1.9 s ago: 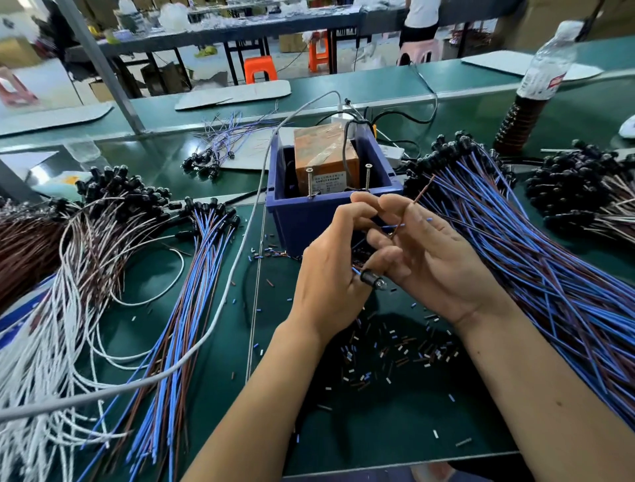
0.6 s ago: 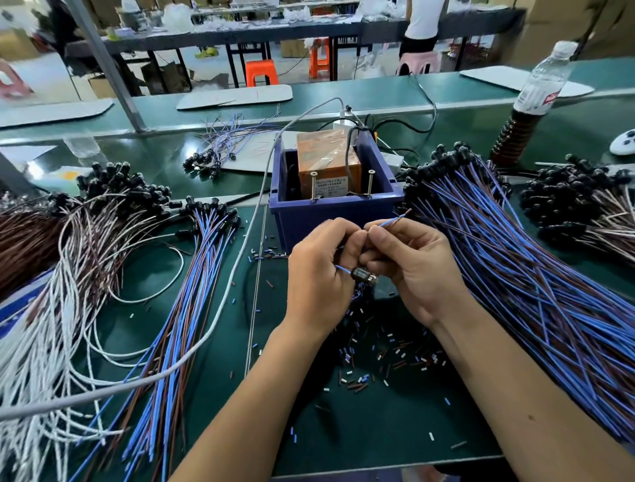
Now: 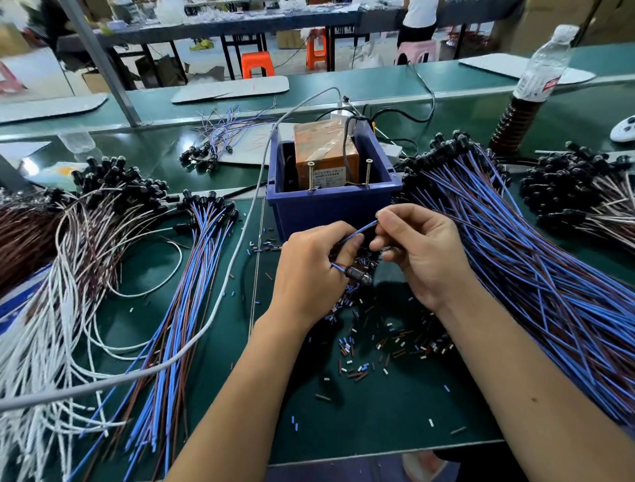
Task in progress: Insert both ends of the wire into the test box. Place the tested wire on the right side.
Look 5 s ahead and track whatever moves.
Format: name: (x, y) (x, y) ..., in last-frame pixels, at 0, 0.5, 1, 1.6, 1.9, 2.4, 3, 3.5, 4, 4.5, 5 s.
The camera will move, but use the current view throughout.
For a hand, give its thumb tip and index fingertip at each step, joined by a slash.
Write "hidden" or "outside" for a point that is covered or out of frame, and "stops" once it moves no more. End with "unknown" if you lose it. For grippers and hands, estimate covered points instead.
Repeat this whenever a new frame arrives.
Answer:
blue and brown wire with black lamp socket: (355, 272) (352, 267) (329, 252) (317, 253) (303, 247) (303, 244) (298, 249) (538, 155) (520, 185) hidden hidden
left hand: (355, 231)/(354, 246) (356, 233)/(341, 261) (334, 217)/(341, 246) (303, 209)/(319, 204) (297, 205)/(290, 182) (294, 206)/(296, 181) (305, 201)/(313, 179) (560, 141)/(554, 145) (459, 142)/(476, 161) (477, 228)/(447, 245) (236, 250)/(224, 256)
right hand: (383, 215)/(379, 216) (379, 216)/(378, 225) (379, 210)/(375, 221) (381, 202)/(380, 201) (392, 190)/(387, 180) (389, 193)/(381, 181) (429, 206)/(421, 197) (630, 170)/outside (620, 221)/(614, 238) (528, 252)/(546, 246) (242, 296)/(246, 307)

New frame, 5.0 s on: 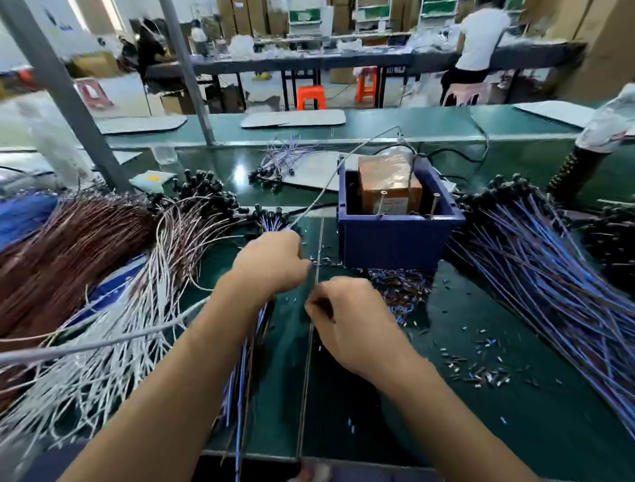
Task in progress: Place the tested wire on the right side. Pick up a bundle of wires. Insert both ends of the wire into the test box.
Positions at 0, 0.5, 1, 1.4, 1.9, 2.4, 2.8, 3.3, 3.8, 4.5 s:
blue and brown wire with black lamp socket: hidden hidden hidden hidden hidden hidden (426, 260) (414, 258) (406, 242) (370, 239)
left hand: (306, 262)/(294, 266) (278, 242)/(274, 232) (285, 225)/(279, 228) unknown
right hand: (313, 303)/(314, 313) (282, 272)/(278, 261) (280, 263)/(281, 267) unknown

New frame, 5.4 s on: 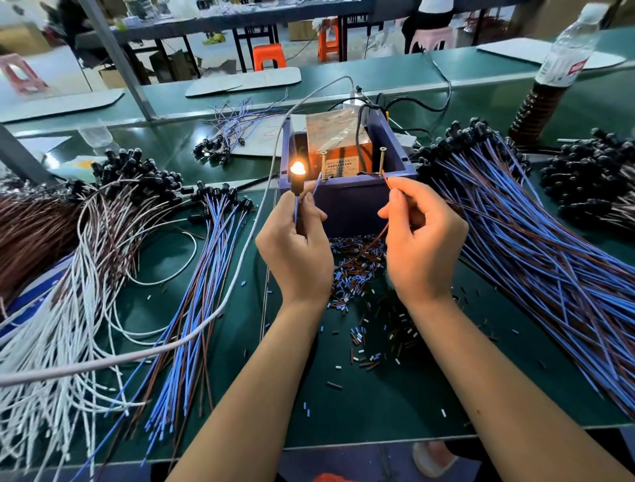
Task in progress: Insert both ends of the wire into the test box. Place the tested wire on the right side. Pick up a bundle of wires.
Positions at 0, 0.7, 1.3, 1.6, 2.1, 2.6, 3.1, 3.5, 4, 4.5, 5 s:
blue and brown wire with black lamp socket: (300, 199) (438, 178) (573, 131) (534, 146) (536, 214) hidden hidden hidden hidden hidden hidden
blue and brown wire with black lamp socket: hidden hidden hidden hidden hidden hidden hidden hidden (242, 209) (282, 144) (385, 220)
left hand: (299, 194)/(313, 203) (441, 164)/(451, 173) (551, 47)/(595, 56) (498, 99)/(509, 117) (470, 169)/(473, 169) (313, 261)/(322, 273) (219, 232)/(222, 225) (231, 227)/(226, 226) (224, 148)/(232, 160) (176, 63)/(199, 68) (380, 224)/(393, 190)
right hand: (403, 186)/(393, 179) (491, 197)/(483, 183) (623, 141)/(610, 148) (598, 201)/(602, 200) (585, 227)/(585, 216) (339, 261)/(330, 251) (228, 265)/(220, 278) (235, 261)/(223, 279) (227, 218)/(247, 232) (368, 191)/(359, 210) (392, 216)/(388, 209)

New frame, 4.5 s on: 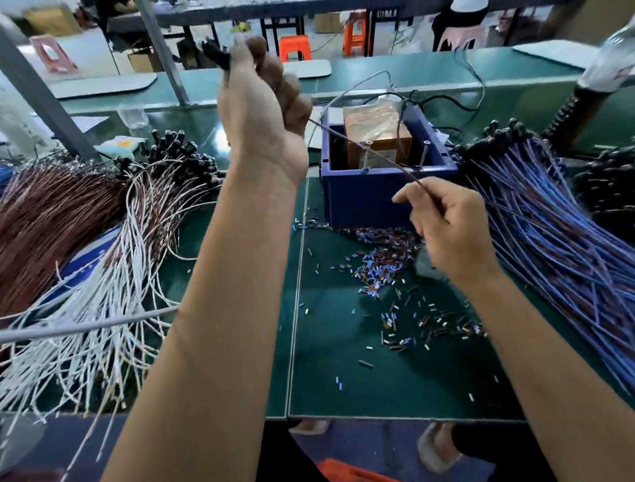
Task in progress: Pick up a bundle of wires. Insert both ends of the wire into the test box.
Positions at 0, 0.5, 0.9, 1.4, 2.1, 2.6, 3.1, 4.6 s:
blue and brown wire with black lamp socket: (332, 132) (422, 213) (398, 214) (396, 215) (405, 215) (380, 198) (377, 197) (376, 232)
left hand: (243, 49)/(267, 55) (417, 216)/(432, 183) (391, 197)/(387, 206) (405, 212)/(403, 219) (410, 214)/(407, 222) (387, 189)/(388, 204) (365, 182)/(373, 176) (348, 180)/(352, 176)
right hand: (409, 183)/(398, 201) (429, 209)/(425, 202) (427, 205)/(429, 207) (422, 208)/(420, 219) (434, 200)/(435, 217) (413, 201)/(410, 195) (425, 149)/(421, 156) (437, 162)/(430, 165)

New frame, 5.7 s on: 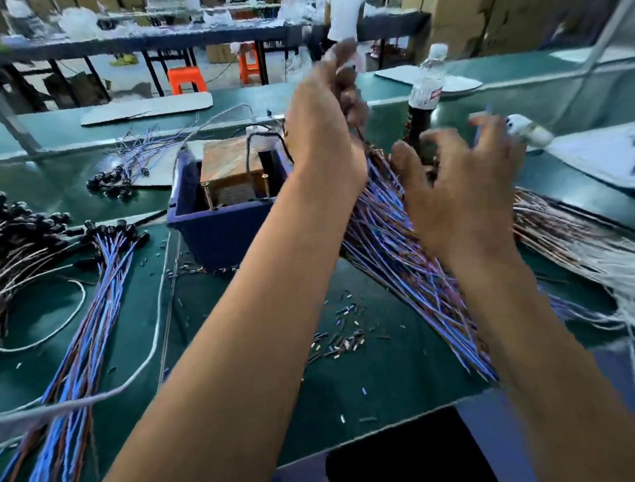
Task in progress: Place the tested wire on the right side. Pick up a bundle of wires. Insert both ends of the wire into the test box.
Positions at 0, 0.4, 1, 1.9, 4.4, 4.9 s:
blue and brown wire with black lamp socket: (362, 139) (407, 126) (406, 194) hidden hidden hidden
blue and brown wire with black lamp socket: hidden hidden hidden hidden (144, 227) (272, 229)
left hand: (342, 72)/(357, 68) (368, 62)/(401, 46) (377, 151)/(378, 175) (101, 275)/(115, 268) unknown
right hand: (400, 145)/(435, 133) (421, 148)/(414, 148) (431, 222)/(451, 233) (125, 330)/(139, 326) (268, 245)/(257, 265) (271, 243)/(266, 259)

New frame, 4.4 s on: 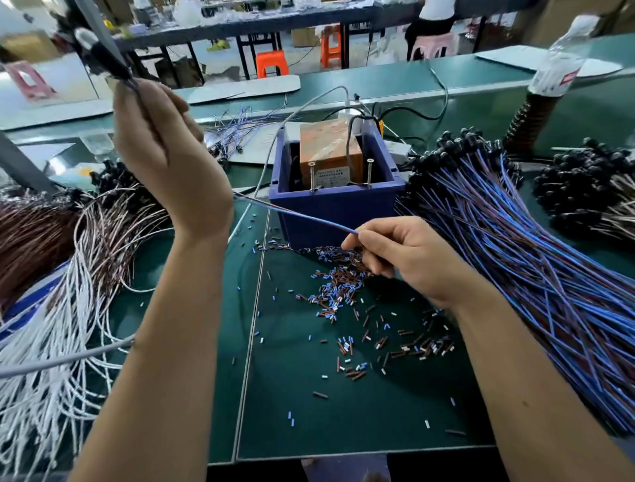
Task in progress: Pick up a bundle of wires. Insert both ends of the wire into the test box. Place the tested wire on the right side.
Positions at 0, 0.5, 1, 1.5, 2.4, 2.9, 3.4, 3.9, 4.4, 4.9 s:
blue and brown wire with black lamp socket: (253, 200) (370, 216) (350, 237) (336, 230) (351, 257) (288, 223) (283, 228) (277, 229) (278, 225) (509, 114)
right hand: (363, 231)/(349, 250) (365, 230)/(360, 245) (384, 215)/(386, 239) (380, 210)/(370, 222) (363, 217)/(362, 220) (391, 207)/(386, 190) (388, 200)/(384, 181) (387, 200)/(383, 183) (404, 206)/(399, 187) (550, 165)/(579, 116)

